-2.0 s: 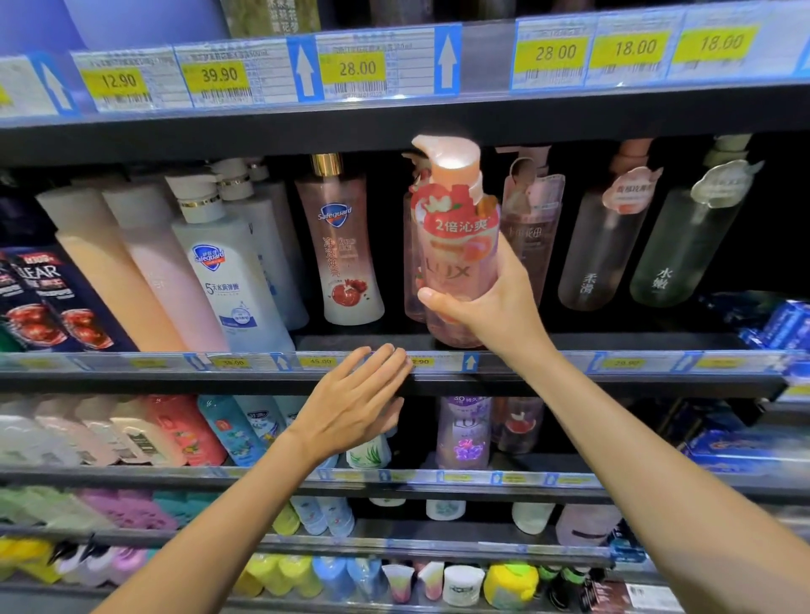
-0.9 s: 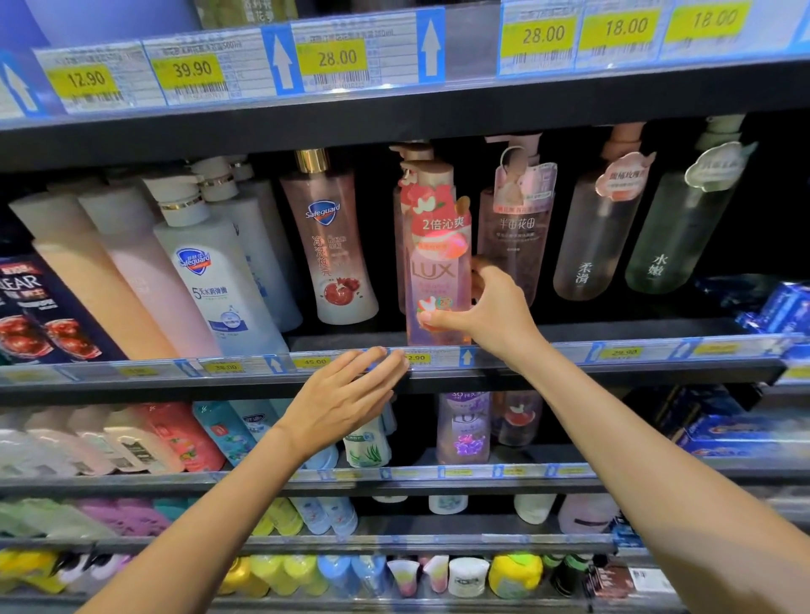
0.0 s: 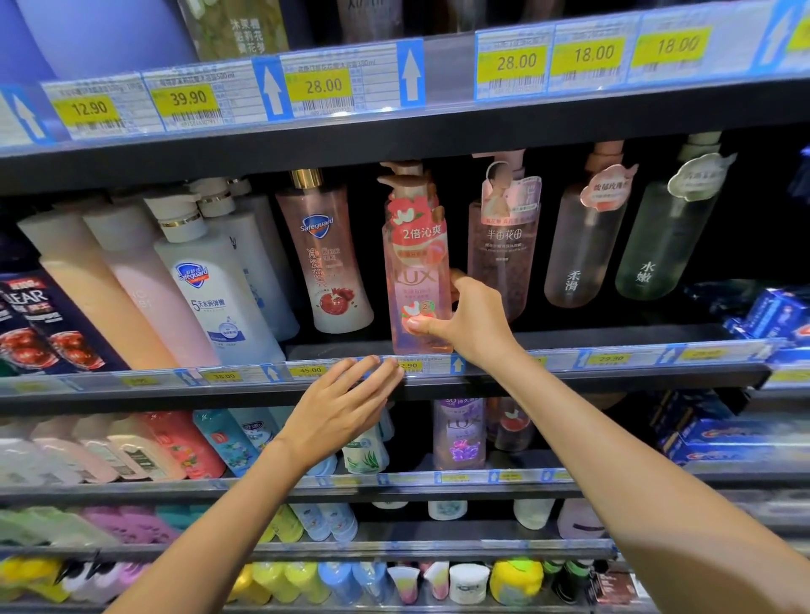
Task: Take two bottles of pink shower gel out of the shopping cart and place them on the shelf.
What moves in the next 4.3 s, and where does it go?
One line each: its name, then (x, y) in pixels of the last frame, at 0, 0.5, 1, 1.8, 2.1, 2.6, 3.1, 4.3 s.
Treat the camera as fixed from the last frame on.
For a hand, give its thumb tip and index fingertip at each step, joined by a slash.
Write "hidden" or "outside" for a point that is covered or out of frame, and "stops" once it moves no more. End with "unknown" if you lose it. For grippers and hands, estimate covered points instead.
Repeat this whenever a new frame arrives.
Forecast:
left hand: (385, 389)/(396, 361) (550, 422)/(540, 390) outside outside outside outside outside outside
right hand: (404, 323)/(431, 298) (675, 484)/(657, 432) outside outside outside outside outside outside

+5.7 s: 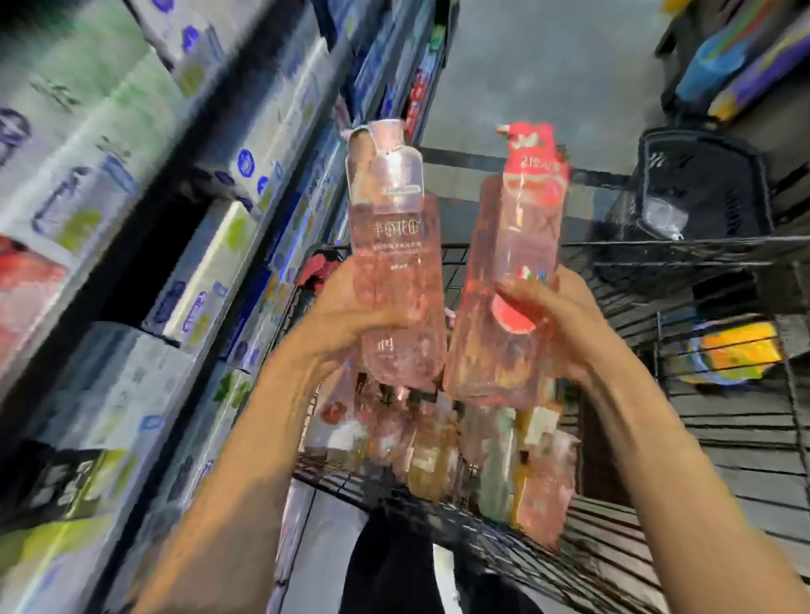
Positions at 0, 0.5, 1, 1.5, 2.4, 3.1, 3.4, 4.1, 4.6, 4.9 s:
clear pink bottle with portrait tag: (396, 268) (217, 431) outside hidden hidden hidden hidden hidden hidden hidden
pink LUX shower gel bottle: (509, 279) (407, 393) hidden hidden hidden hidden hidden hidden hidden hidden
left hand: (417, 337)/(402, 266) outside/(223, 501) unknown
right hand: (496, 292)/(491, 271) (385, 491)/(366, 382) unknown

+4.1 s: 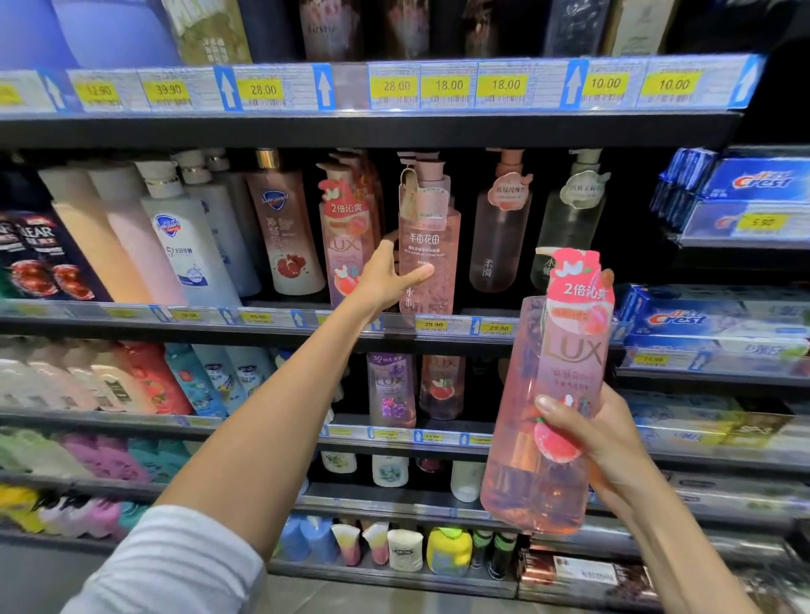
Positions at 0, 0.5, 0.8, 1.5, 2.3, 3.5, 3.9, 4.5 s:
pink LUX shower gel bottle: (552, 399) (558, 407) (578, 414) (613, 438) (483, 422) (444, 397) (437, 395) (438, 395)
left hand: (432, 265)/(403, 260) (438, 275)/(403, 244) (437, 273)/(403, 245) (435, 278)/(393, 239) (412, 451)/(425, 437) (400, 451)/(421, 432) stops
right hand: (542, 416)/(532, 372) (539, 422)/(536, 379) (559, 428)/(553, 383) (590, 442)/(589, 406) (486, 442)/(506, 400) (439, 409)/(454, 390) (433, 412)/(452, 396) (431, 411)/(454, 396)

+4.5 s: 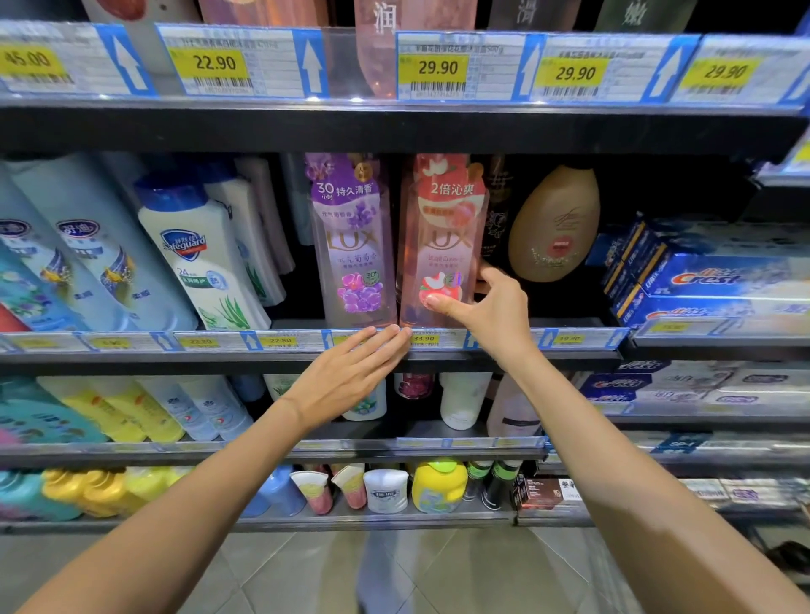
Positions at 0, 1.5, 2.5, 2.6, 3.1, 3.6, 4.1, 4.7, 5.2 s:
left hand: (374, 359)/(407, 332) outside/(633, 503) outside outside outside outside outside outside outside
right hand: (423, 295)/(454, 277) outside unknown

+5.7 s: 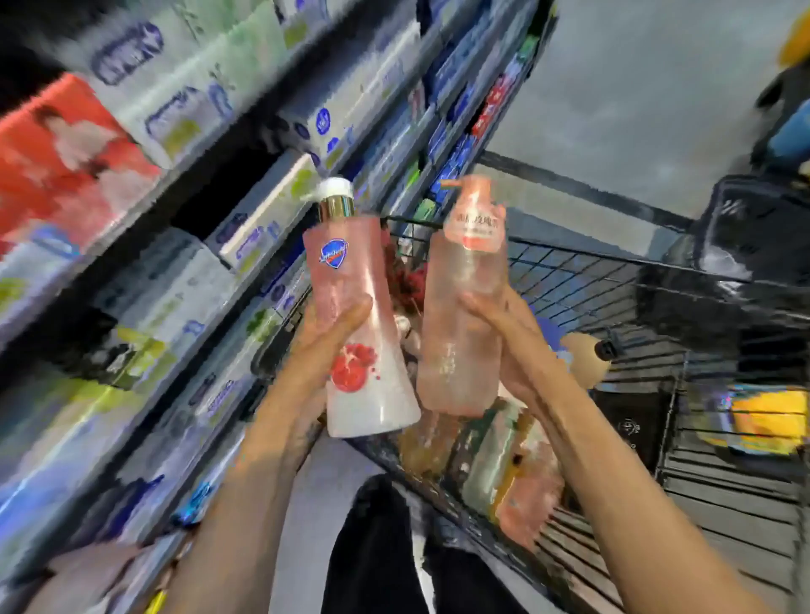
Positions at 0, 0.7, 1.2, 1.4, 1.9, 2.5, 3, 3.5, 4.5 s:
pink Safeguard pomegranate bottle: (358, 323) outside hidden hidden hidden hidden hidden hidden hidden
frosted pale pink pump bottle: (462, 306) outside hidden hidden hidden hidden hidden hidden hidden

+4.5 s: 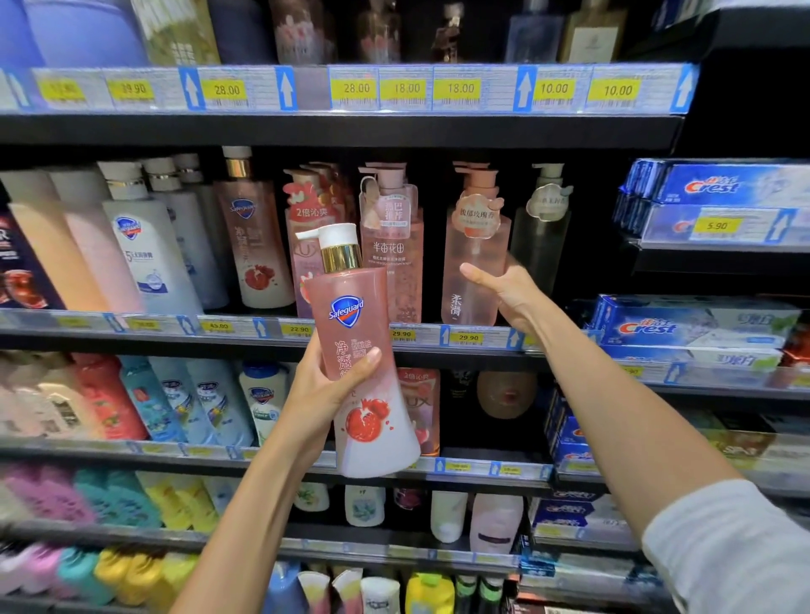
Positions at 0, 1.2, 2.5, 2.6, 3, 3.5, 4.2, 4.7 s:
pink Safeguard pomegranate bottle: (359, 365) (155, 225) (246, 247) (241, 246) (237, 244) (243, 243) (236, 243) (231, 242)
left hand: (379, 356)/(363, 323) (189, 226)/(153, 197) (257, 280)/(261, 253) (256, 276)/(258, 259) (249, 264)/(262, 262) (251, 274)/(232, 254) (242, 276)/(233, 261) (236, 276)/(229, 260)
right hand: (455, 267)/(463, 261) (328, 367)/(300, 334) (324, 361)/(303, 328) stops

